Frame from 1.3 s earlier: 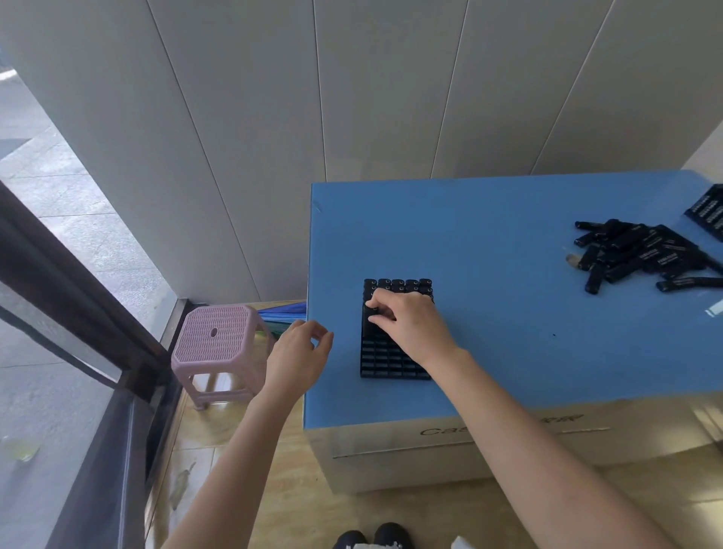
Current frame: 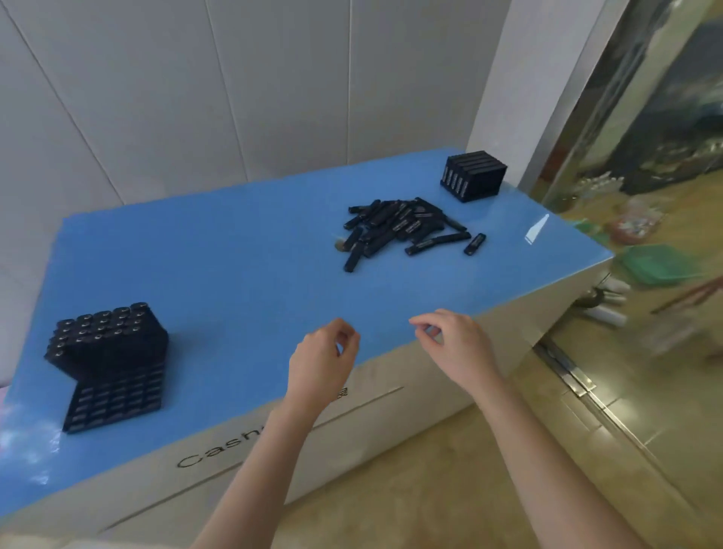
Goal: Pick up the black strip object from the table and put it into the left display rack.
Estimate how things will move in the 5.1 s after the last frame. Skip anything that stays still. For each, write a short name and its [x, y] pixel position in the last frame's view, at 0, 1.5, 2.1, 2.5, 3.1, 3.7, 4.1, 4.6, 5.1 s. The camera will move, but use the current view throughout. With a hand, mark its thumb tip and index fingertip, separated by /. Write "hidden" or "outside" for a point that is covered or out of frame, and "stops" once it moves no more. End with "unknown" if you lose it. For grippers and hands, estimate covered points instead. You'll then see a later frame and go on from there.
black lighter: [474, 243] [473, 232] [491, 218] [499, 209] [498, 211] [410, 317] [293, 403] [141, 358] [56, 357]
black lighter: [452, 238] [449, 242] [469, 235] [476, 226] [460, 222] [364, 324] [207, 483] [33, 459] [16, 408]
black lighter: hidden hidden hidden [433, 232] [428, 241] [356, 342] [160, 548] outside outside
black lighter: [420, 247] [427, 245] hidden hidden [425, 242] [350, 348] outside outside outside
left hand: [353, 329]/[353, 334] [427, 262]/[422, 255] [425, 242]/[417, 234] [426, 232]/[419, 225] [433, 240]/[438, 235] [366, 314]/[373, 326] [182, 490]/outside outside outside
right hand: [420, 328]/[409, 322] [467, 244]/[454, 234] [476, 234]/[478, 235] [481, 226]/[480, 230] [464, 216]/[463, 214] [364, 315]/[360, 320] [243, 377]/[262, 393] [124, 336]/[118, 337] [82, 350]/[81, 337]

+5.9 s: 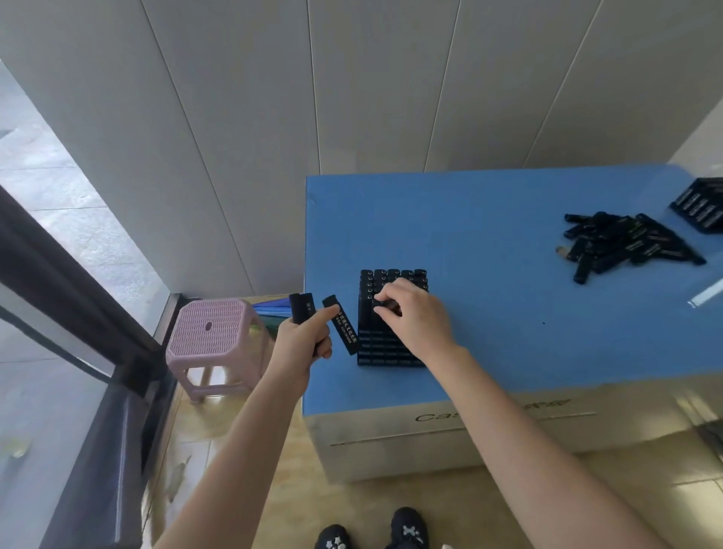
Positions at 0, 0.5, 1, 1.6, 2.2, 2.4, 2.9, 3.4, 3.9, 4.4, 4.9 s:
black lighter: [342, 325] [379, 334] [420, 320] [400, 303] [396, 302] hidden hidden hidden hidden hidden hidden
black lighter: [307, 316] [350, 319] [345, 336] [347, 338] [351, 326] [356, 324] [412, 303] [412, 307] [407, 304] hidden hidden
black lighter: [297, 315] [339, 317] [334, 327] [331, 326] [323, 314] [325, 314] [348, 325] [345, 333] [367, 320] [408, 312] [429, 309]
left hand: [336, 309]/[317, 326] [372, 317]/[362, 329] [357, 318]/[357, 327] [353, 312]/[359, 333] [357, 309]/[340, 322] [359, 308]/[342, 323] [364, 308]/[366, 328] [354, 309]/[365, 327] [364, 306]/[375, 310] [373, 308]/[376, 318] [350, 318]/[347, 319]
right hand: [377, 305]/[378, 299] [380, 308]/[356, 316] [410, 304]/[405, 300] [398, 300]/[395, 288] [396, 303]/[395, 295] [400, 316]/[387, 296] [417, 306]/[420, 294] [414, 307]/[413, 300] [412, 305]/[404, 292] [429, 313]/[440, 304] [429, 308]/[428, 300]

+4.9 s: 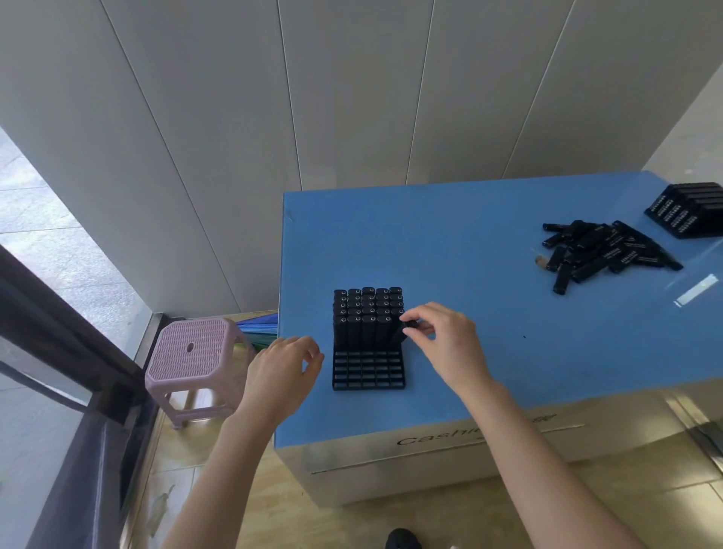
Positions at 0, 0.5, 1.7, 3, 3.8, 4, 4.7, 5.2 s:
black lighter: hidden hidden hidden [640, 255] outside outside [637, 363] [501, 431]
black lighter: hidden hidden hidden hidden [715, 236] outside [634, 368] [499, 458]
black lighter: hidden hidden hidden hidden [606, 248] [616, 267] [596, 421] [485, 490]
black lighter: hidden hidden hidden hidden hidden [616, 273] [614, 450] [502, 526]
left hand: [322, 343]/[320, 343] [320, 346]/[319, 345] [653, 354]/[638, 347] [597, 292]/[588, 268] [602, 255]/[606, 253] [622, 268]/[620, 275] [598, 391]/[604, 411] [494, 447]/[512, 488]
right hand: [404, 329]/[403, 320] [404, 334]/[395, 319] outside [646, 258]/[642, 248] [712, 238]/[712, 245] [720, 235]/[715, 241] [630, 355]/[627, 370] [493, 423]/[478, 445]

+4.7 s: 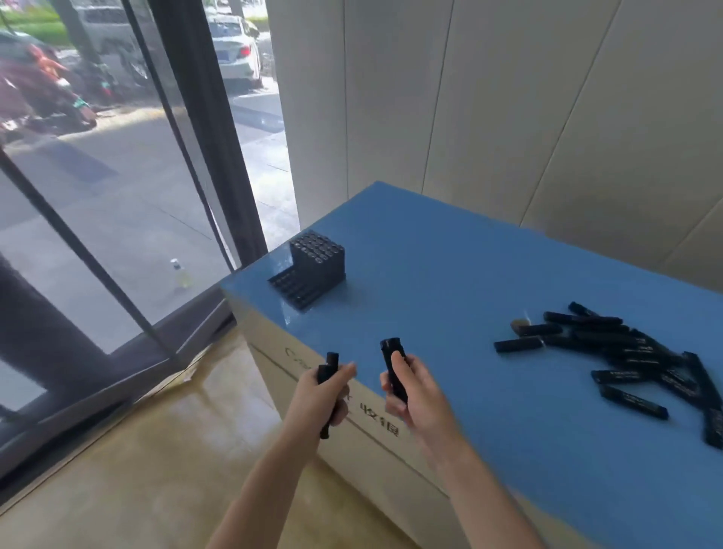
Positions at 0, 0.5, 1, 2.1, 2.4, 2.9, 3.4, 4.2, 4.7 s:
black lighter: [398, 367] [264, 317] [290, 266] [278, 243] [279, 248] hidden hidden hidden hidden
black lighter: [390, 366] [245, 321] [231, 267] [253, 243] [252, 243] [251, 240] [276, 261] [286, 252] [286, 250]
black lighter: [332, 375] [219, 319] [213, 256] [247, 230] [244, 230] [233, 228] [241, 236] [243, 247] [238, 236]
black lighter: [324, 400] [210, 340] [201, 272] [232, 240] [229, 240] [219, 235] [228, 244] [230, 253] [224, 243]
left hand: [356, 364]/[349, 380] [249, 315]/[228, 329] [228, 260]/[209, 265] [254, 235]/[250, 237] [253, 236]/[246, 239] [247, 231]/[237, 235] [253, 237]/[254, 241] [254, 243]/[252, 248] [253, 225]/[243, 240]
right hand: [392, 352]/[384, 364] [259, 304]/[249, 314] [289, 260]/[284, 267] [277, 240]/[282, 235] [280, 245]/[283, 242] [264, 232]/[265, 239] [279, 251]/[276, 248] [285, 250]/[289, 245] [288, 250]/[292, 246]

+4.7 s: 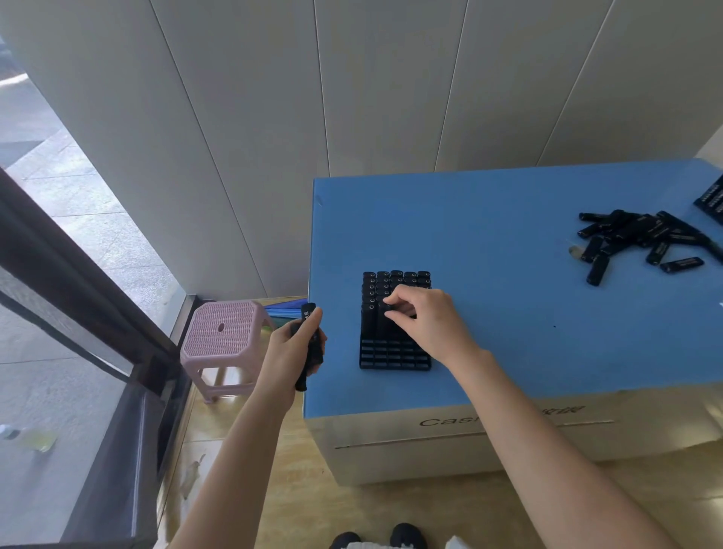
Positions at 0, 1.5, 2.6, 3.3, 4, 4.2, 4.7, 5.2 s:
black lighter: [312, 336] [402, 319] hidden hidden hidden hidden hidden hidden
black lighter: [299, 360] [309, 360] [362, 329] [416, 316] [411, 321] hidden hidden hidden
left hand: [322, 309]/[325, 337] [308, 326]/[318, 339] [348, 319]/[352, 321] [332, 323]/[332, 322] [363, 326]/[365, 326] [406, 328]/[409, 330] [616, 357]/[607, 359] [680, 284]/[667, 289]
right hand: [388, 311]/[387, 304] [405, 312]/[413, 302] [383, 340]/[380, 329] [420, 317]/[418, 308] [438, 327]/[430, 316] [486, 337]/[476, 331] [701, 380]/[686, 370] outside

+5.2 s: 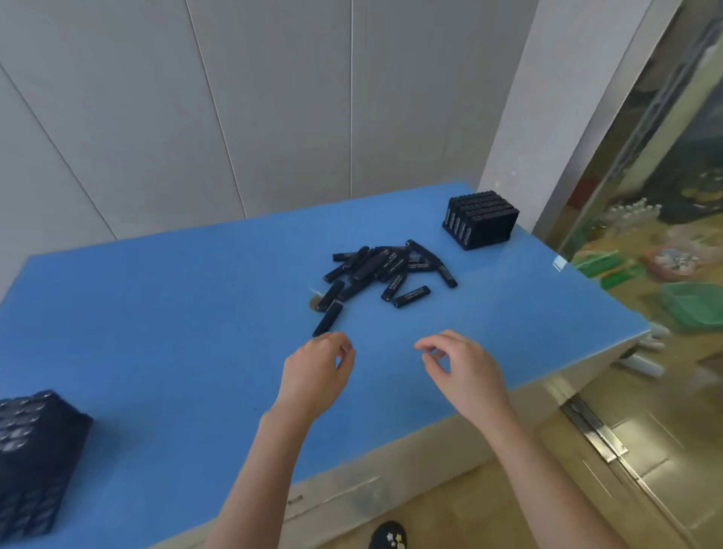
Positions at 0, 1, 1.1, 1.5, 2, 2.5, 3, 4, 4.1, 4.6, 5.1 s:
black lighter: [394, 286] [391, 289] [395, 291] [418, 295] [431, 271] [351, 336] outside [22, 477] [25, 469] [19, 464] [6, 472]
black lighter: [411, 297] [394, 297] [394, 297] [414, 296] [428, 276] [351, 354] outside outside outside outside outside
pair of black lighters: [328, 319] [332, 314] [338, 315] [337, 283] [332, 295] [265, 436] outside outside outside outside outside
left hand: [350, 340]/[350, 344] [328, 318]/[320, 317] [334, 320]/[326, 321] [331, 282]/[323, 283] [337, 289]/[336, 306] [288, 401]/[299, 405] outside outside outside outside outside
right hand: [427, 350]/[415, 346] [400, 292]/[389, 280] [400, 294]/[395, 283] [416, 298]/[424, 298] [422, 279]/[431, 285] [340, 346]/[340, 349] outside [12, 472]/[16, 454] [12, 470]/[15, 453] outside/[4, 450] outside

